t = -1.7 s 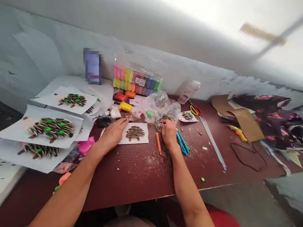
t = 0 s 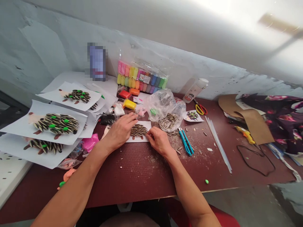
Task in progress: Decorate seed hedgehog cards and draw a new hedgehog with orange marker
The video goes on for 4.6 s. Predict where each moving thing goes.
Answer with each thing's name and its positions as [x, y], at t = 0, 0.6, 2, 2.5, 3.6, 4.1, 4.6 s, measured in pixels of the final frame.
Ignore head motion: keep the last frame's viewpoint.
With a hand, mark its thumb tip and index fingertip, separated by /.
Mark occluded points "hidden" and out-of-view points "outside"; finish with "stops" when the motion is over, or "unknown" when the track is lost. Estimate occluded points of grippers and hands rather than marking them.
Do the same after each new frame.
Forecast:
left hand: [130, 126]/[140, 121] [146, 148]/[147, 127] [147, 149]/[146, 126] [148, 150]/[148, 127] [123, 125]/[133, 119] [129, 125]/[137, 123] [128, 126]/[137, 124]
right hand: [147, 134]/[148, 138] [147, 135]/[147, 137] [152, 131]/[151, 133] [153, 129]/[152, 132] [155, 129]/[150, 127] [151, 126]/[146, 124] [146, 124]/[141, 123]

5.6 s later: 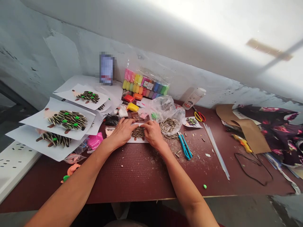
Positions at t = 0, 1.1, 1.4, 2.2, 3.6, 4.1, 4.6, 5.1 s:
right hand: [145, 128]/[139, 126] [146, 130]/[140, 126] [145, 130]/[140, 127] [151, 129]/[145, 126] [155, 128]/[150, 124] [157, 126]/[153, 124] [158, 124]/[155, 125] [163, 117]/[160, 118]

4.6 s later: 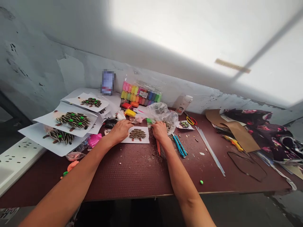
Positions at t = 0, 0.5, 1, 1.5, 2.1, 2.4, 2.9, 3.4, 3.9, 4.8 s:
small clear bag of green clay: [150, 120] [151, 117] [133, 120] [134, 124] stops
left hand: [125, 128]/[134, 127] [130, 125]/[138, 124] [138, 120]/[136, 123] [140, 126]/[139, 126] [139, 123]/[140, 119] [137, 119]/[137, 120] [137, 119]/[134, 121] [138, 125]/[136, 122] [138, 126]/[136, 123] [140, 127]/[136, 125]
right hand: [153, 126]/[151, 128] [157, 118]/[155, 119] [142, 124]/[142, 126] [140, 127]/[141, 130] [140, 125]/[140, 125] [141, 124]/[150, 127] [139, 125]/[140, 128] [141, 126]/[139, 128] [137, 127]/[138, 128] [139, 128]/[138, 131]

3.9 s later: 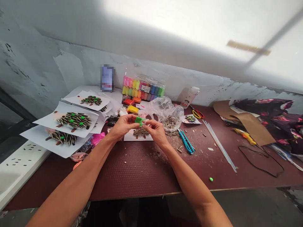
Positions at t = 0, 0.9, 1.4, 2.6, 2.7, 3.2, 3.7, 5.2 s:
small clear bag of green clay: [139, 121] [139, 121] [131, 118] [132, 131] stops
small bit of green clay: hidden hidden [148, 120] [144, 123] [145, 122] [144, 124] [144, 124] [141, 123]
left hand: [142, 124]/[140, 121] [144, 124]/[140, 123] [131, 118]/[134, 113] [145, 122]/[139, 125] [144, 121]/[140, 126] [147, 124]/[145, 130] [144, 125]/[143, 124] [144, 118]/[141, 132]
right hand: [141, 125]/[142, 125] [143, 126]/[142, 128] [148, 118]/[147, 120] [145, 121]/[145, 121] [146, 120]/[146, 121] [141, 125]/[144, 122] [147, 124]/[146, 124] [142, 124]/[141, 124]

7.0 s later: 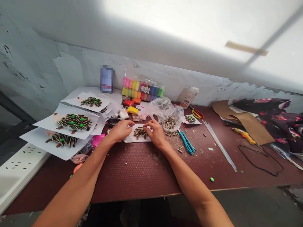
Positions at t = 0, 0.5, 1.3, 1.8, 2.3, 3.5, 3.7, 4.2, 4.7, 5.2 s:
small clear bag of green clay: [128, 137] [129, 138] [129, 138] [129, 136] [129, 136] [138, 124] stops
left hand: [130, 128]/[135, 126] [130, 128]/[136, 126] [130, 128]/[134, 125] [132, 125]/[136, 124] [133, 124]/[137, 124] [140, 125]/[141, 120] [140, 122]/[139, 121] [140, 125]/[139, 123] [140, 126]/[141, 122] [143, 126]/[143, 120]
right hand: [144, 127]/[142, 127] [142, 127]/[140, 128] [146, 129]/[140, 127] [146, 130]/[140, 128] [147, 130]/[139, 127] [145, 124]/[149, 124] [146, 123]/[147, 125] [143, 126]/[142, 126] [141, 128]/[140, 128] [142, 127]/[142, 129]

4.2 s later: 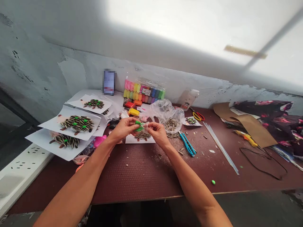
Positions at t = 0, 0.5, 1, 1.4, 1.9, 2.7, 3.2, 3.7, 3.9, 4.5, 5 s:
small clear bag of green clay: [140, 126] [140, 126] [140, 125] [133, 119] [130, 129] [135, 135] [135, 140] [134, 136] stops
small bit of green clay: hidden hidden hidden [148, 123] [146, 124] [144, 126] [146, 128] [145, 125] [144, 127] stops
left hand: [141, 126]/[140, 124] [141, 128]/[142, 124] [144, 128]/[144, 122] [134, 122]/[136, 118] [140, 119]/[135, 127] [147, 125]/[145, 130] [149, 127]/[151, 132] [147, 124]/[150, 128] [147, 130]/[149, 130] [146, 129]/[142, 129] [147, 125]/[143, 132]
right hand: [144, 128]/[143, 128] [142, 130]/[141, 129] [143, 129]/[143, 130] [148, 122]/[148, 125] [146, 124]/[146, 126] [140, 128]/[143, 127] [140, 129]/[143, 124] [142, 128]/[144, 121] [143, 129]/[145, 125] [141, 128]/[143, 126] [141, 128]/[141, 129]

